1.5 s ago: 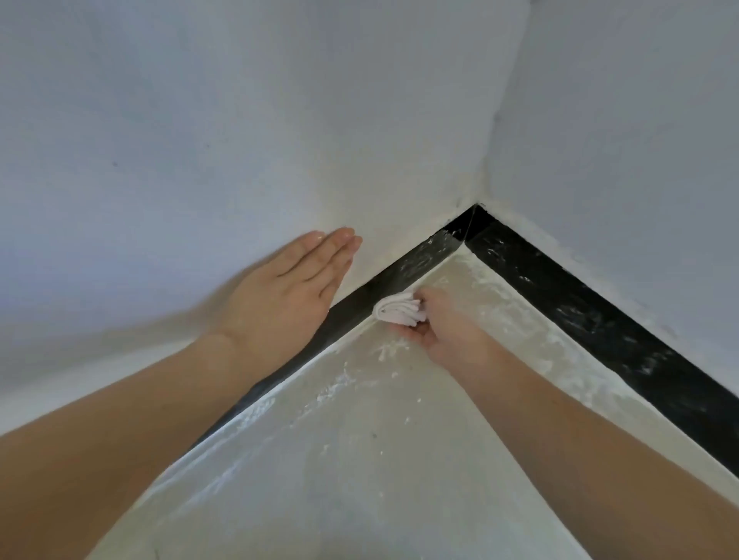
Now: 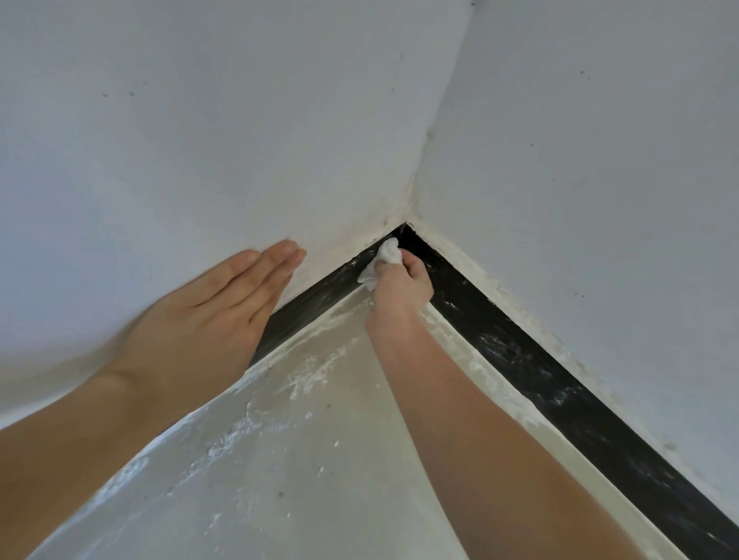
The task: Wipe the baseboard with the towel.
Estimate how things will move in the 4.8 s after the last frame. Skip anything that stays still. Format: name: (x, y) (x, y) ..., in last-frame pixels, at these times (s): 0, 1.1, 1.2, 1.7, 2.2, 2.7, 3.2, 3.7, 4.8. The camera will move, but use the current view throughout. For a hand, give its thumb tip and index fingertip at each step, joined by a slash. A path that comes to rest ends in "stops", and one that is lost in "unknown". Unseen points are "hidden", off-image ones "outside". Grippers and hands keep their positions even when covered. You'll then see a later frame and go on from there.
small white towel: (382, 260) (344, 295) (313, 320) (259, 355) (192, 419) (385, 322) (420, 263) (410, 254) (483, 316)
left hand: (261, 309)/(288, 245) (233, 328)/(273, 265) (230, 328)/(270, 264) (202, 339)/(245, 276) (174, 375)/(248, 290) (287, 309)/(322, 252) (298, 306)/(317, 246) (301, 308)/(324, 248) (299, 329)/(328, 261)
right hand: (383, 257)/(387, 251) (348, 286)/(346, 293) (313, 312)/(309, 321) (253, 366)/(254, 351) (196, 430)/(189, 421) (405, 340)/(390, 336) (438, 317)/(436, 316) (423, 301)/(417, 291) (482, 359)/(480, 359)

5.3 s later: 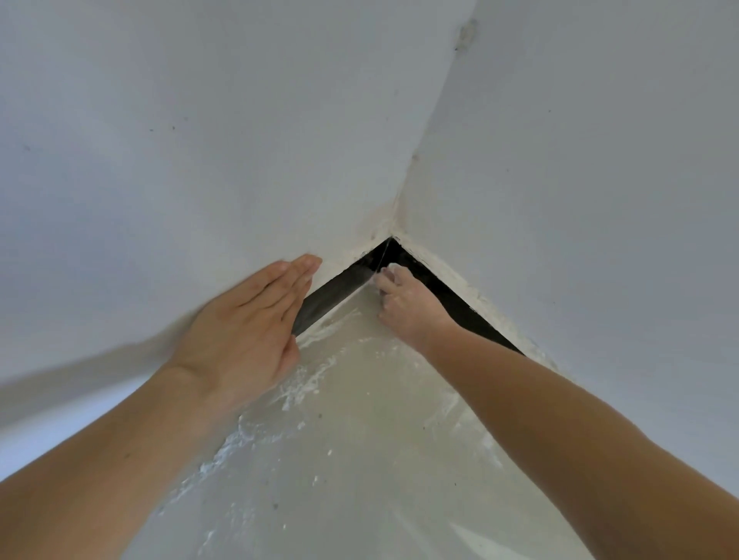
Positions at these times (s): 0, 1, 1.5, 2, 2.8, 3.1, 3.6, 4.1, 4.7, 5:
small white towel: (389, 272) (420, 285) (442, 296) (498, 383) (515, 401) (503, 383) (604, 485) (643, 509) outside outside
left hand: (298, 326)/(300, 272) (323, 321)/(339, 259) (317, 324)/(327, 259) (384, 336)/(398, 271) (495, 375)/(549, 342) (485, 373)/(543, 341) (496, 384)/(538, 339) (511, 403)/(533, 342) (629, 519)/(627, 424) (627, 518)/(624, 422)
right hand: (405, 319)/(398, 315) (414, 330)/(410, 338) (449, 328)/(442, 319) (508, 423)/(494, 417) (507, 450)/(501, 442) (517, 433)/(507, 418) (594, 528)/(582, 528) (638, 557)/(607, 521) outside outside

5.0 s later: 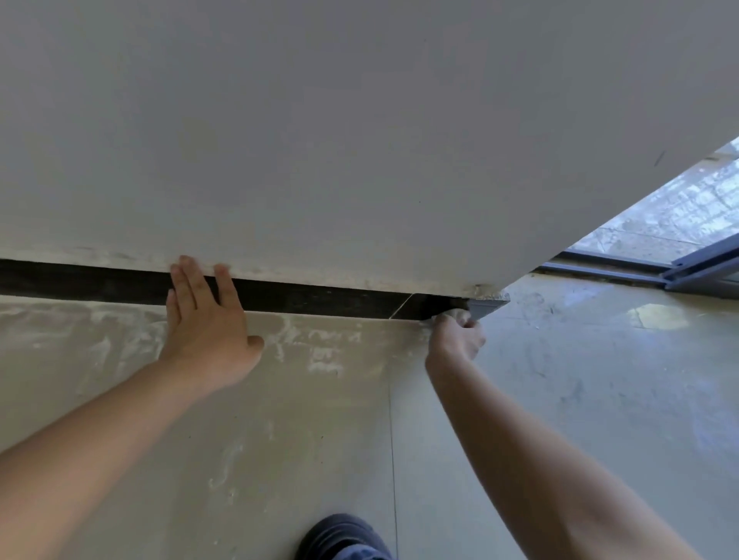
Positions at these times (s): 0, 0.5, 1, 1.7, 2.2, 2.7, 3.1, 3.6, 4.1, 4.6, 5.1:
small white towel: (453, 318) (467, 331) (380, 307) (285, 307) (398, 329) (289, 318) (211, 361) (205, 310) (135, 370) (149, 378) (71, 342)
left hand: (259, 329)/(215, 260) (261, 332)/(217, 259) (259, 334)/(218, 260) (242, 333)/(214, 262) (229, 335)/(207, 261) (227, 336)/(207, 258) (175, 327)/(174, 257) (71, 330)/(78, 257) (46, 320)/(76, 247) (33, 335)/(22, 254) outside
right hand: (447, 319)/(450, 317) (457, 336)/(467, 335) (376, 309)/(380, 307) (281, 311)/(282, 310) (402, 330)/(404, 328) (299, 315)/(295, 315) (216, 349)/(220, 349) (211, 319)/(201, 304) (145, 352)/(147, 356) (147, 371)/(151, 377) (59, 338)/(75, 346)

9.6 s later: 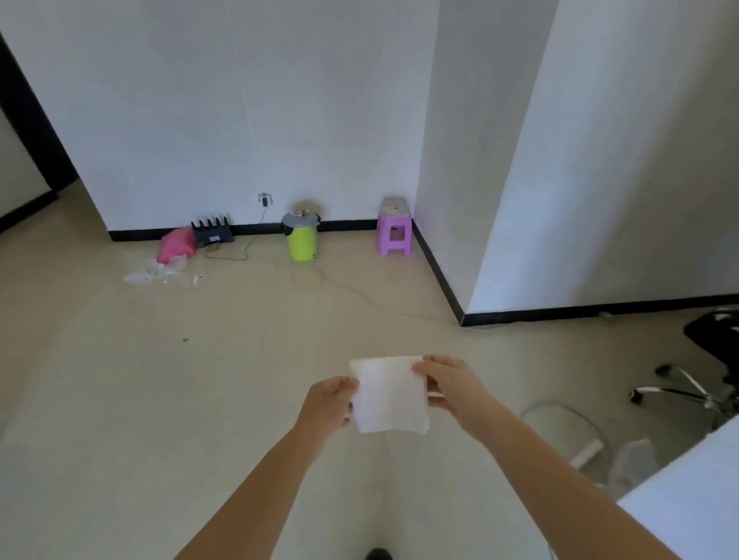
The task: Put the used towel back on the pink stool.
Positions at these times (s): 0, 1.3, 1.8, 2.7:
small white towel: (390, 394) (374, 166) (389, 160) (396, 204)
left hand: (353, 384)/(364, 389) (355, 171)/(356, 173) (370, 168)/(370, 170) (387, 205)/(388, 204)
right hand: (415, 367)/(413, 368) (378, 159)/(378, 162) (393, 154)/(393, 157) (400, 201)/(400, 204)

